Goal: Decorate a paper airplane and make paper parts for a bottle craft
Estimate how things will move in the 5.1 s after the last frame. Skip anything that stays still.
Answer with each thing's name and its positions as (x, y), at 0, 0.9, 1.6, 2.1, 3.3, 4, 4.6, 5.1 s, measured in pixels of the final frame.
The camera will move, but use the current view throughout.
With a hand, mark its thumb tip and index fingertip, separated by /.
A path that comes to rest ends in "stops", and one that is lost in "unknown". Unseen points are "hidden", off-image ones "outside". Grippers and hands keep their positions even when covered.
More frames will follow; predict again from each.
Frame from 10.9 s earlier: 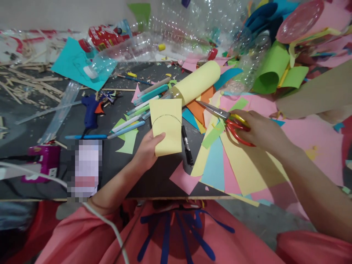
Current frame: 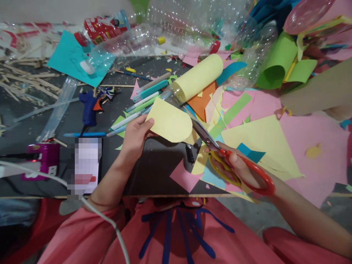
scissors with red and yellow handles: (218, 150) (228, 126) (231, 122) stops
yellow paper piece with rounded end: (171, 122) (172, 127) (187, 139) (192, 128) (187, 131) (189, 132) (180, 138) (183, 135)
left hand: (155, 118)/(159, 117) (162, 121)/(155, 125) (184, 126)/(174, 133) (173, 118)/(162, 134) (173, 119)/(166, 122) (179, 136)/(174, 113) (176, 126)/(170, 119) (175, 131)/(172, 118)
right hand: (229, 153)/(204, 157) (234, 138)/(225, 126) (185, 131)/(185, 129) (197, 118)/(195, 114) (193, 122)/(192, 121) (198, 117)/(207, 131) (196, 124)/(196, 139) (190, 127)/(196, 133)

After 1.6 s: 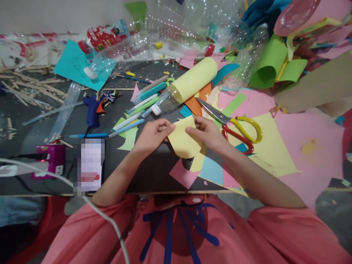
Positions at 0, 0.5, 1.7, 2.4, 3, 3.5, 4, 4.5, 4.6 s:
yellow paper piece with rounded end: (184, 138) (189, 127) (184, 130) (186, 132) (178, 137) (181, 134) (176, 128) stops
left hand: (181, 125)/(172, 133) (170, 118)/(161, 133) (170, 119)/(164, 122) (177, 135)/(172, 113) (174, 126)/(169, 120) (173, 131)/(170, 118) (171, 123)/(168, 124) (172, 124)/(171, 116) (174, 128)/(175, 124)
right hand: (182, 130)/(183, 128) (193, 118)/(192, 115) (190, 122)/(189, 121) (194, 117)/(204, 130) (191, 123)/(193, 137) (187, 126)/(193, 132) (180, 136)/(196, 142) (181, 137)/(177, 133) (182, 136)/(178, 132)

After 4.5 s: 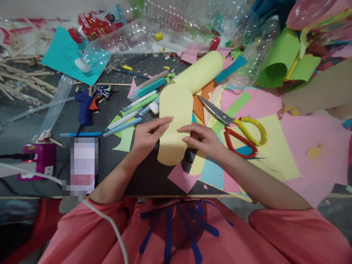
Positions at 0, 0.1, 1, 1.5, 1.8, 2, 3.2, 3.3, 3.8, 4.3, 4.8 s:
yellow paper piece with rounded end: (174, 126) (177, 126) (178, 131) (181, 130) (181, 130) (180, 133) (181, 127) (180, 136) (184, 125) (180, 127) (172, 121)
left hand: (171, 124)/(170, 115) (174, 128)/(175, 124) (177, 133)/(179, 132) (181, 134)/(180, 136) (182, 137)/(181, 136) (181, 137)/(180, 137) (169, 127)/(169, 126) (169, 128)/(171, 130) (173, 127)/(166, 121) (174, 135)/(180, 126) (165, 129)/(171, 119)
right hand: (181, 139)/(177, 134) (182, 137)/(178, 132) (184, 134)/(180, 135) (179, 137)/(180, 138) (181, 135)/(182, 136) (180, 137)/(180, 136) (186, 129)/(184, 121) (188, 129)/(184, 129) (186, 126)/(188, 131) (191, 124)/(192, 108) (233, 133)/(232, 116)

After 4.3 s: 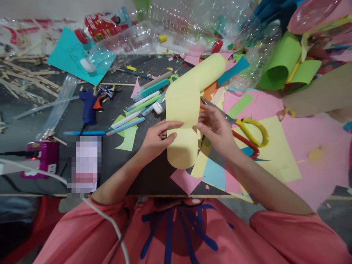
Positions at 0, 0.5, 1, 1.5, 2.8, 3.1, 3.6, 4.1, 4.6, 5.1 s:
scissors with red and yellow handles: (232, 122) (230, 122) (246, 119) (244, 132) (235, 135) (235, 135) (235, 135) (233, 134) (227, 138) (226, 138)
yellow paper piece with rounded end: (183, 127) (175, 120) (173, 121) (176, 120) (178, 124) (178, 124) (179, 124) (181, 125) (183, 129) (184, 129)
left hand: (176, 135)/(183, 126) (168, 129)/(174, 119) (167, 129)/(172, 118) (167, 131)/(174, 117) (170, 133)/(179, 120) (171, 133)/(179, 121) (171, 133)/(180, 121) (174, 135)/(179, 116) (179, 138)/(184, 119) (180, 138)/(184, 120)
right hand: (194, 124)/(195, 108) (235, 133)/(234, 117) (244, 130)/(240, 120) (234, 141)/(235, 131) (226, 146)/(230, 140) (227, 145)/(229, 140) (227, 145)/(230, 141) (225, 143)/(226, 137) (219, 150)/(221, 140) (219, 146)/(223, 144)

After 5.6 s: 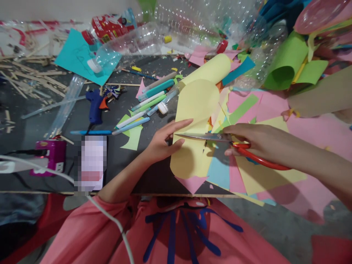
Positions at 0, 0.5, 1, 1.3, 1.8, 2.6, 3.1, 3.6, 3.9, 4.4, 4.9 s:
scissors with red and yellow handles: (227, 138) (225, 139) (229, 132) (252, 116) (254, 113) stops
yellow paper piece with rounded end: (193, 131) (193, 132) (181, 144) (180, 143) (172, 144) (165, 139) (163, 135) stops
yellow paper piece with rounded end: hidden hidden (180, 95) (179, 103) (184, 116) (175, 121) stops
black marker: hidden hidden hidden (193, 149) (193, 149) (193, 149) (193, 148) (190, 131) stops
light blue paper sheet: (219, 167) (219, 167) (219, 167) (219, 167) (219, 167) (224, 160) (232, 147) (220, 165) (221, 167) (222, 170) (225, 164)
left hand: (188, 140)/(194, 121) (187, 141)/(194, 121) (176, 130)/(181, 112) (171, 127)/(177, 113) (168, 119)/(169, 128) (164, 123)/(160, 121) (191, 143)/(188, 143) (207, 150)/(209, 151) (206, 153)/(209, 154) (220, 162)/(219, 159) (221, 149)/(213, 155)
right hand: (220, 147)/(222, 142) (217, 151)/(221, 144) (221, 136)/(227, 134) (253, 126)/(251, 114) (227, 136)/(231, 144) (218, 153)/(223, 163) (223, 151)/(238, 162) (206, 175)/(215, 141) (213, 170)/(221, 142) (218, 164)/(223, 142) (222, 168)/(227, 148)

